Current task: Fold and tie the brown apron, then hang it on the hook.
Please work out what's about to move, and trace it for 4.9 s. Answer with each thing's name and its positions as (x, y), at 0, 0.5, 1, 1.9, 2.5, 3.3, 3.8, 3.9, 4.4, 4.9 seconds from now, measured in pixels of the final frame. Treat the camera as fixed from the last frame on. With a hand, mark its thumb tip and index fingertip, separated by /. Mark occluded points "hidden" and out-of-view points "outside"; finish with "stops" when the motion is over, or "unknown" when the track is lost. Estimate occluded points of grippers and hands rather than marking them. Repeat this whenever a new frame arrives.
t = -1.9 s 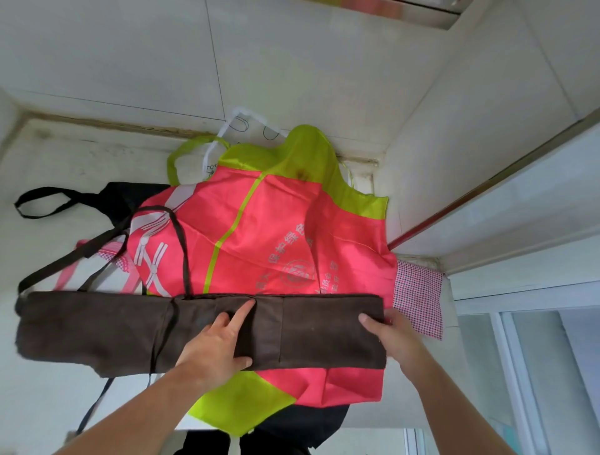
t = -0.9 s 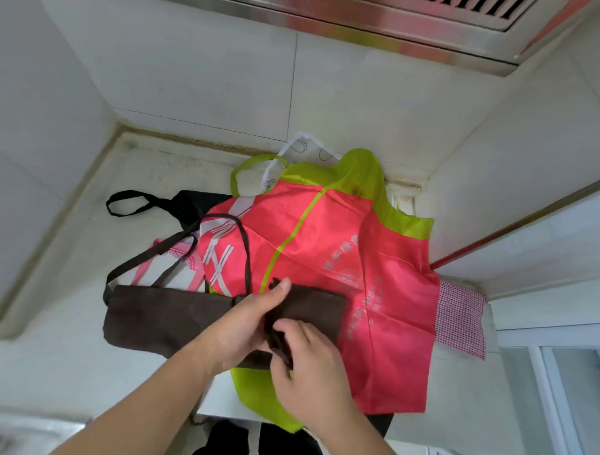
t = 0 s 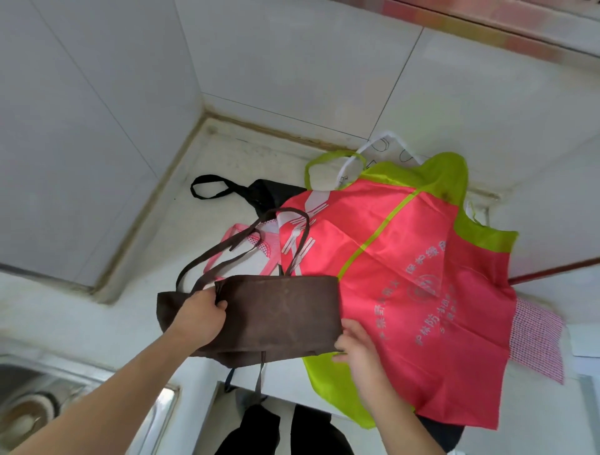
brown apron: (258, 316) (319, 324) (318, 332) (307, 326) (310, 332) (310, 331) (327, 336) (327, 336) (305, 323) (294, 317)
left hand: (220, 301)/(216, 301) (287, 308)/(284, 314) (273, 310)/(267, 318) (234, 305)/(229, 313) (238, 312)/(231, 310) (289, 342)/(269, 288) (348, 364)/(346, 312) (350, 366)/(347, 309) (336, 345)/(344, 316) (277, 296)/(296, 313)
right hand: (333, 344)/(332, 325) (398, 347)/(399, 345) (382, 389)/(395, 351) (380, 395)/(365, 354) (382, 392)/(390, 364) (371, 346)/(384, 356) (385, 367)/(388, 352) (377, 366)/(378, 346) (335, 357)/(336, 339) (280, 342)/(288, 316)

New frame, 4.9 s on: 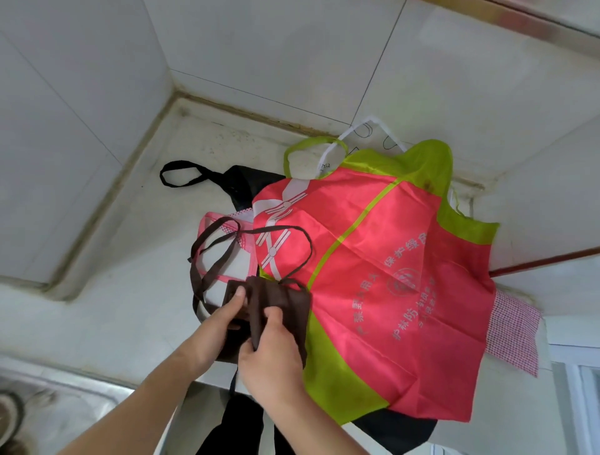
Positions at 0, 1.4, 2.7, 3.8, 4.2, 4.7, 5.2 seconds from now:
brown apron: (266, 314) (265, 324) (285, 327) (261, 315) (262, 321) (260, 320) (282, 321)
left hand: (248, 292)/(269, 309) (261, 359)/(260, 307) (285, 334)/(290, 303) (252, 306)/(249, 284) (260, 347)/(264, 293) (264, 383)/(262, 308) (278, 315)/(287, 314)
right hand: (250, 341)/(260, 313) (278, 347)/(279, 303) (299, 355)/(306, 338) (249, 395)/(248, 357) (268, 351)/(268, 310) (264, 321)/(278, 317) (290, 329)/(285, 301)

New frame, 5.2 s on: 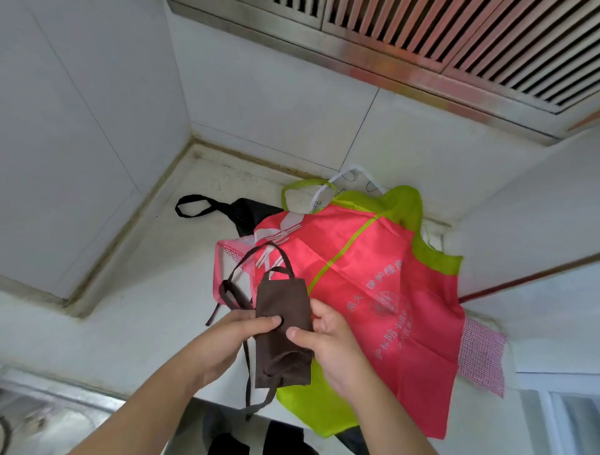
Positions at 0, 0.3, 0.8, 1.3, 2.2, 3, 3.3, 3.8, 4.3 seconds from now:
brown apron: (283, 330) (315, 334) (357, 354) (496, 391) (482, 348) (407, 273) (508, 332) (462, 317) (482, 328)
left hand: (281, 322)/(287, 324) (312, 326)/(321, 335) (352, 344)/(366, 315) (478, 364)/(485, 364) (479, 355)/(488, 341) (440, 286)/(428, 276) (523, 329)/(515, 307) (466, 303)/(457, 304) (474, 307)/(457, 300)
right hand: (289, 338)/(286, 314) (320, 339)/(322, 317) (364, 359)/(359, 321) (487, 371)/(504, 367) (504, 350)/(500, 336) (496, 430)/outside (573, 442)/(567, 438) (497, 425)/outside (534, 401)/(540, 425)

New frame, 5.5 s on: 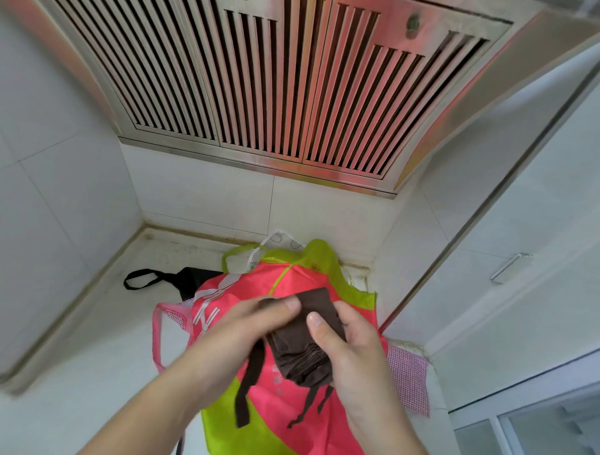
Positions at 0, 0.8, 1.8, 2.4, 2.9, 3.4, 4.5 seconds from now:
brown apron: (300, 336) (267, 287) (282, 307) (318, 397) (279, 321) (288, 355) (295, 383)
left hand: (306, 297)/(312, 305) (267, 288)/(263, 296) (283, 310)/(282, 326) (319, 392)/(325, 391) (283, 318)/(278, 361) (287, 352)/(303, 369) (276, 380)/(292, 349)
right hand: (310, 316)/(306, 311) (309, 367)/(311, 382) (322, 344)/(289, 365) (333, 361)/(352, 371) (307, 357)/(293, 382) (319, 383)/(324, 392) (301, 348)/(303, 366)

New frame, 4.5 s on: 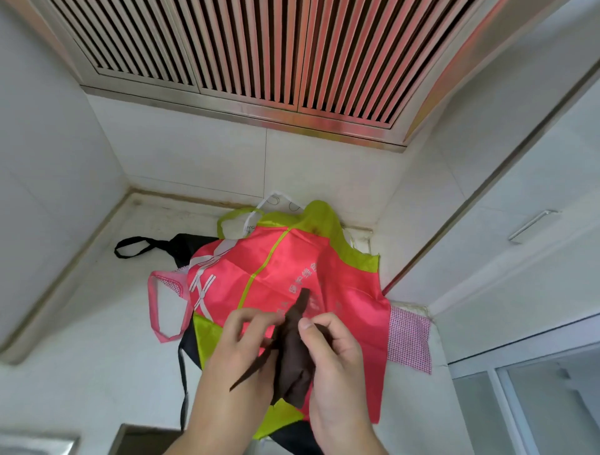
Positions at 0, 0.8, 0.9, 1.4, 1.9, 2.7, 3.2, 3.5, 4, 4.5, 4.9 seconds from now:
brown apron: (292, 358) (290, 375) (287, 373) (289, 384) (283, 398) (280, 371) (276, 362) (273, 353) (281, 339) (289, 326) (291, 320)
left hand: (272, 354)/(288, 323) (291, 366)/(295, 357) (285, 348)/(284, 350) (287, 335)/(295, 339) (294, 352)/(286, 369) (294, 330)/(289, 338) (287, 326)/(290, 324) (280, 312)/(288, 319) (278, 301)/(287, 307) (278, 282)/(287, 288) (250, 266)/(254, 275)
right hand: (298, 322)/(301, 340) (295, 336)/(305, 357) (299, 334)/(299, 350) (292, 340)/(292, 347) (277, 344)/(282, 342) (274, 356)/(289, 339) (289, 332)/(284, 337) (289, 333)/(286, 332) (305, 318)/(304, 328) (313, 291)/(321, 312) (330, 295)/(333, 316)

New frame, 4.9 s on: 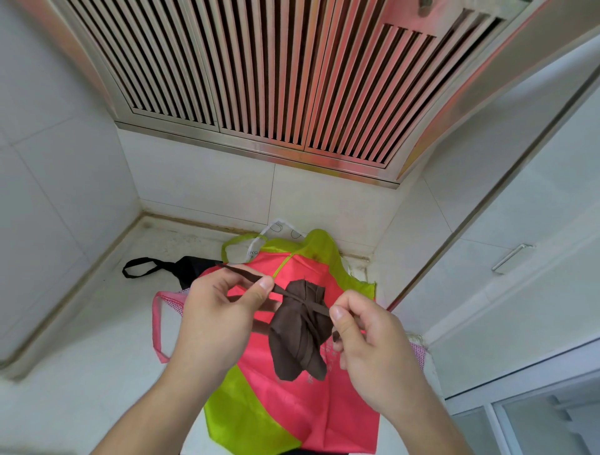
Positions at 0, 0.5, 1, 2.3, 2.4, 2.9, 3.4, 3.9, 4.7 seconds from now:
brown apron: (300, 330) (326, 309) (321, 317) (327, 348) (327, 351) (311, 368) (300, 378) (308, 397) (301, 386)
left hand: (265, 282)/(268, 290) (261, 282)/(256, 304) (298, 309)/(297, 321) (294, 361)/(283, 386) (295, 370)/(281, 394) (316, 380)/(320, 382) (298, 327)/(303, 337) (313, 358)/(322, 381) (311, 333)/(299, 359)
right hand: (334, 308)/(336, 328) (370, 307)/(358, 320) (357, 311)/(351, 323) (340, 327)/(347, 341) (338, 328)/(345, 342) (326, 336)/(331, 348) (310, 336)/(315, 350) (306, 333)/(314, 337) (318, 341)/(319, 346)

